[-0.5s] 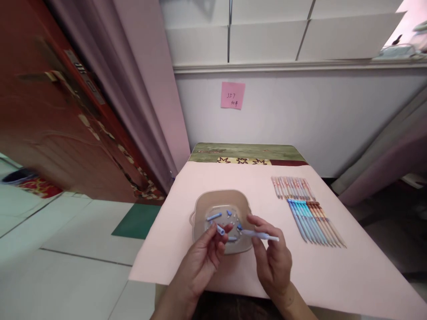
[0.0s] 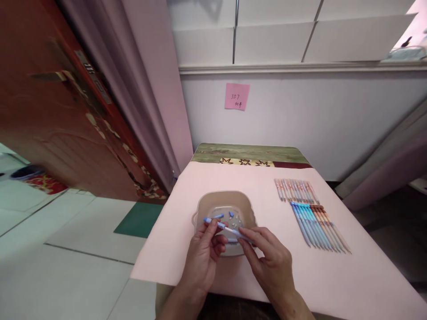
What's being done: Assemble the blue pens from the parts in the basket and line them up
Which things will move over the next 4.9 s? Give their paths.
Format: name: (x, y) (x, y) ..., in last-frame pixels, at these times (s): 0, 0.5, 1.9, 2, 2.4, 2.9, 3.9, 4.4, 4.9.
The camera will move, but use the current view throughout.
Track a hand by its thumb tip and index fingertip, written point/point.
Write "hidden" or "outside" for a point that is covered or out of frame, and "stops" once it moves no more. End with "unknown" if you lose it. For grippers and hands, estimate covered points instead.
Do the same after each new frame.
long pale blue pen barrel: (239, 235) (237, 236) (241, 244) (237, 242) (236, 240) (240, 238) (286, 220) (271, 235) (256, 240)
short blue pen section: (213, 222) (212, 223) (217, 225) (213, 225) (212, 224) (218, 224) (279, 203) (258, 219) (244, 227)
small blue pen cap: (231, 214) (231, 214) (231, 214) (231, 214) (231, 214) (231, 214) (236, 208) (239, 205) (236, 217)
left hand: (219, 221)/(218, 222) (220, 222)/(220, 223) (228, 232)/(222, 224) (225, 231)/(218, 222) (224, 228)/(217, 219) (230, 229)/(221, 218) unknown
right hand: (246, 240)/(240, 230) (244, 241)/(238, 231) (241, 247)/(242, 235) (240, 247)/(242, 239) (239, 245)/(240, 238) (242, 245)/(242, 241) (292, 234)/(285, 227) (279, 243)/(273, 242) (264, 252)/(260, 251)

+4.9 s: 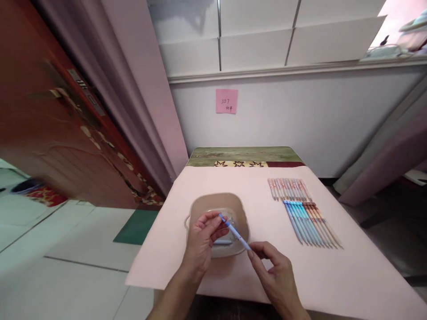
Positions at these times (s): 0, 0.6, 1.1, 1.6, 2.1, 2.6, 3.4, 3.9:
long pale blue pen barrel: (243, 241) (235, 246) (232, 247) (235, 247) (282, 214) (288, 212) (283, 218) (283, 218)
short blue pen section: (232, 228) (225, 232) (221, 234) (228, 236) (278, 204) (284, 204) (280, 206) (280, 206)
small blue pen cap: (223, 219) (216, 222) (216, 227) (223, 228) (276, 198) (282, 199) (278, 200) (278, 200)
left hand: (221, 217)/(219, 215) (216, 224)/(214, 219) (212, 226)/(212, 222) (224, 229)/(220, 226) (193, 225)/(189, 219) (184, 229)/(181, 226) (189, 209)/(186, 206) (187, 212)/(186, 211)
right hand: (251, 252)/(247, 251) (243, 257)/(240, 255) (240, 258)/(236, 255) (242, 259)/(240, 256) (286, 225)/(286, 225) (292, 219)/(292, 221) (256, 215)/(257, 216) (219, 234)/(217, 236)

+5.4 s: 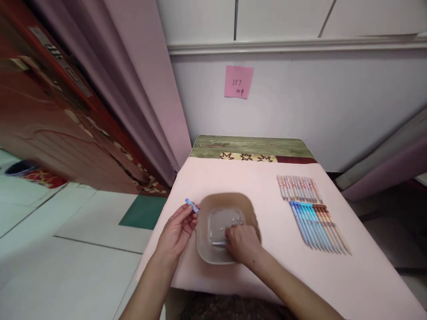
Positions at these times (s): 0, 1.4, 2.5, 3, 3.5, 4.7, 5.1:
short blue pen section: (191, 205) (189, 207) (228, 220) (206, 212) (212, 216) (224, 221) (228, 223)
left hand: (194, 207)/(195, 206) (190, 209)/(191, 206) (230, 221)/(228, 220) (204, 213)/(205, 210) (208, 218)/(208, 216) (222, 220)/(224, 220) (225, 221)/(228, 221)
right hand: (231, 238)/(230, 238) (224, 214)/(222, 216) (238, 229)/(236, 229) (251, 212)/(248, 213) (237, 212)/(236, 213) (241, 230)/(240, 229) (238, 231)/(234, 232)

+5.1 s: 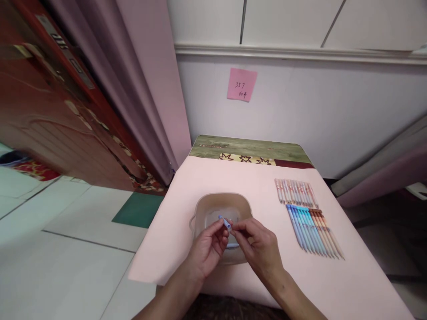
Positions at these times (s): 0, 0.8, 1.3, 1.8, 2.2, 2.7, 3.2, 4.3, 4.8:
short blue pen section: (225, 223) (198, 208) (195, 209) (210, 212) (212, 212) (217, 212) (213, 210) (233, 237) (211, 211)
long pale blue pen barrel: (229, 246) (229, 246) (221, 246) (234, 231) (237, 230) (245, 233) (243, 233) (240, 235) (242, 228)
left hand: (223, 221)/(227, 221) (196, 208)/(199, 205) (194, 210)/(196, 207) (209, 212)/(211, 211) (217, 213)/(213, 211) (224, 215)/(220, 213) (221, 214)/(219, 211) (234, 242)/(235, 231) (220, 215)/(218, 212)
right hand: (236, 230)/(233, 232) (245, 220)/(244, 221) (230, 241)/(229, 241) (237, 235)/(234, 233) (240, 234)/(237, 230) (243, 234)/(241, 231) (243, 235)/(240, 233) (238, 237)/(233, 228) (247, 232)/(241, 225)

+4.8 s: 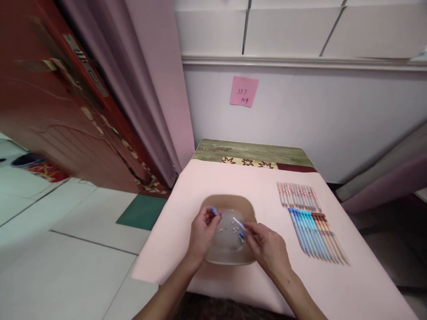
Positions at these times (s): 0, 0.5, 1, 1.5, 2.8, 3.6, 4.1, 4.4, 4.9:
short blue pen section: (214, 212) (216, 209) (211, 214) (202, 211) (204, 213) (205, 215) (208, 214) (219, 220) (214, 215)
long pale blue pen barrel: (244, 228) (245, 220) (231, 214) stops
tiny white pen insert: hidden hidden hidden hidden hidden hidden (238, 214) (230, 226) (238, 223)
left hand: (222, 216)/(220, 213) (221, 215)/(221, 210) (218, 220)/(216, 217) (208, 215)/(205, 212) (210, 218)/(207, 214) (211, 220)/(208, 216) (214, 218)/(212, 217) (223, 222)/(222, 221) (217, 217)/(216, 217)
right hand: (249, 232)/(243, 226) (248, 223)/(244, 219) (235, 214)/(235, 216) (245, 211)/(242, 213) (243, 224)/(240, 226) (242, 218)/(241, 221) (241, 213)/(237, 210) (233, 228)/(230, 226) (241, 227)/(239, 224)

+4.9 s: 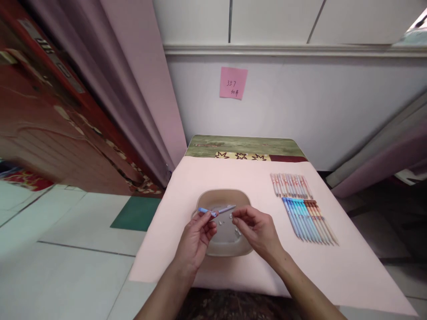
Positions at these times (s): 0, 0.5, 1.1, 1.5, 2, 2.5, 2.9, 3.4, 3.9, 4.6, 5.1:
short blue pen section: (207, 212) (198, 211) (196, 214) (195, 215) (195, 215) (215, 220) (216, 222) (218, 226) (214, 224) (216, 224) (208, 219)
tiny clear pen part: hidden hidden hidden hidden hidden (225, 224) (224, 227) (236, 221) (236, 228) (219, 228) hidden
left hand: (211, 213)/(210, 213) (202, 213)/(202, 212) (201, 217)/(202, 215) (199, 217)/(200, 215) (199, 216)/(200, 215) (218, 221)/(217, 220) (219, 223)/(217, 224) (218, 224)/(220, 225) (212, 226)/(215, 223) (217, 225)/(219, 225) (206, 219)/(207, 219)
right hand: (235, 220)/(233, 218) (233, 214)/(233, 214) (237, 207)/(236, 209) (238, 212)/(237, 214) (236, 216)/(236, 219) (229, 225)/(227, 224) (228, 228)/(229, 231) (238, 221)/(240, 227) (245, 226)/(244, 222) (220, 230)/(222, 229) (239, 207)/(237, 200)

